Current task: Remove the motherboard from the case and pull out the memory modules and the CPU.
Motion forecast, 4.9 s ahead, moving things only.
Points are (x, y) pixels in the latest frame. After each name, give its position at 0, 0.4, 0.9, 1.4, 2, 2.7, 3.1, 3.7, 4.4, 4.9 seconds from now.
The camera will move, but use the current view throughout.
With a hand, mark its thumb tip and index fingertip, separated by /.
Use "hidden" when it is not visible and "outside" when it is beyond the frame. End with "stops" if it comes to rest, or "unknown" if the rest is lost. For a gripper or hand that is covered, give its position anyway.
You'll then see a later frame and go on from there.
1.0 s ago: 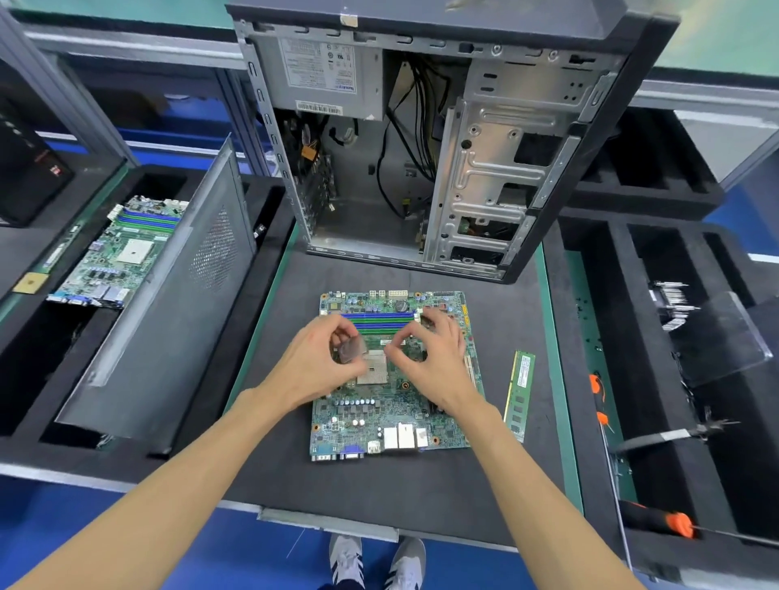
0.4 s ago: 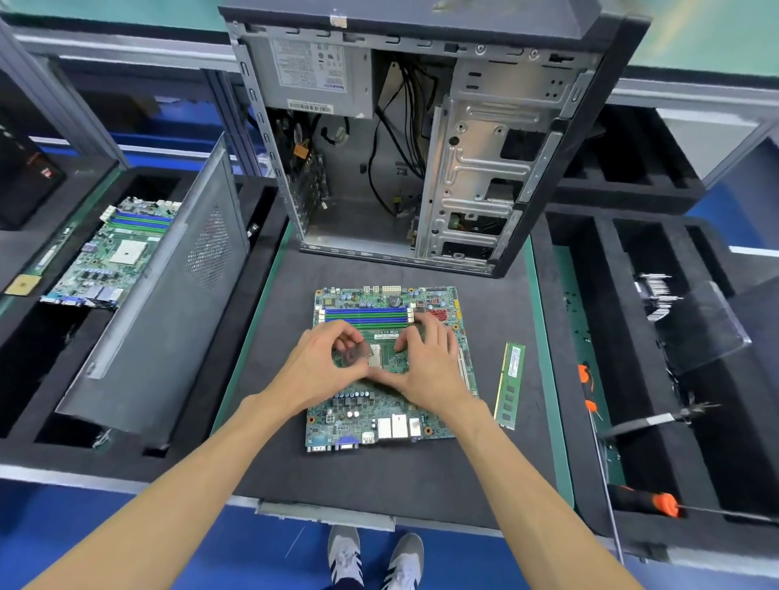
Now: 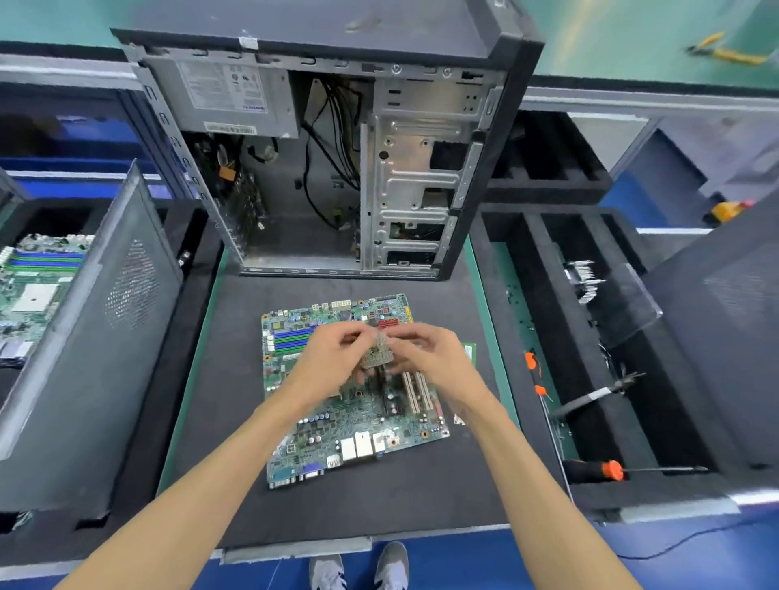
square CPU chip: (377, 352) (477, 349) (512, 340) stops
green memory module: (464, 380) (464, 380) (464, 380) (464, 380) (469, 376) (510, 291) (500, 295) stops
left hand: (374, 333)/(382, 339) (480, 362)/(480, 335) (519, 349)/(512, 329) (476, 432)/(486, 353) (472, 391)/(465, 328) (497, 303)/(490, 264) (471, 302)/(480, 293) (401, 291)/(414, 288) (275, 345)/(269, 336) (300, 380)/(263, 374)
right hand: (386, 342)/(382, 336) (491, 350)/(487, 341) (529, 341)/(520, 330) (516, 333)/(512, 324) (468, 367)/(481, 356) (507, 288)/(507, 286) (496, 291)/(503, 287) (457, 285)/(451, 281) (358, 323)/(360, 321) (390, 338)/(428, 333)

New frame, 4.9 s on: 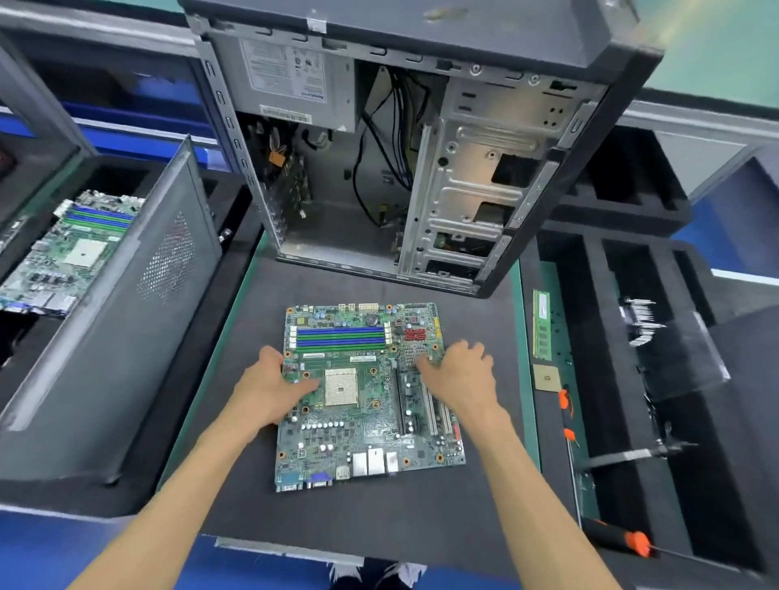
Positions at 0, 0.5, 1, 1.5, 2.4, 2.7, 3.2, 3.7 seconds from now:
green motherboard: (368, 393) (402, 395) (663, 381) (737, 278) (609, 288) stops
left hand: (318, 379)/(283, 366) (343, 369)/(312, 346) (551, 347)/(530, 320) (563, 292)/(564, 283) (521, 301)/(525, 294) (521, 302)/(525, 297) (401, 269)/(404, 277) (286, 214)/(263, 192)
right hand: (417, 353)/(458, 352) (463, 334)/(490, 351) (758, 336)/(750, 335) outside (646, 251)/(647, 243) (648, 259)/(652, 251) (677, 226)/(665, 218) (508, 251)/(515, 235)

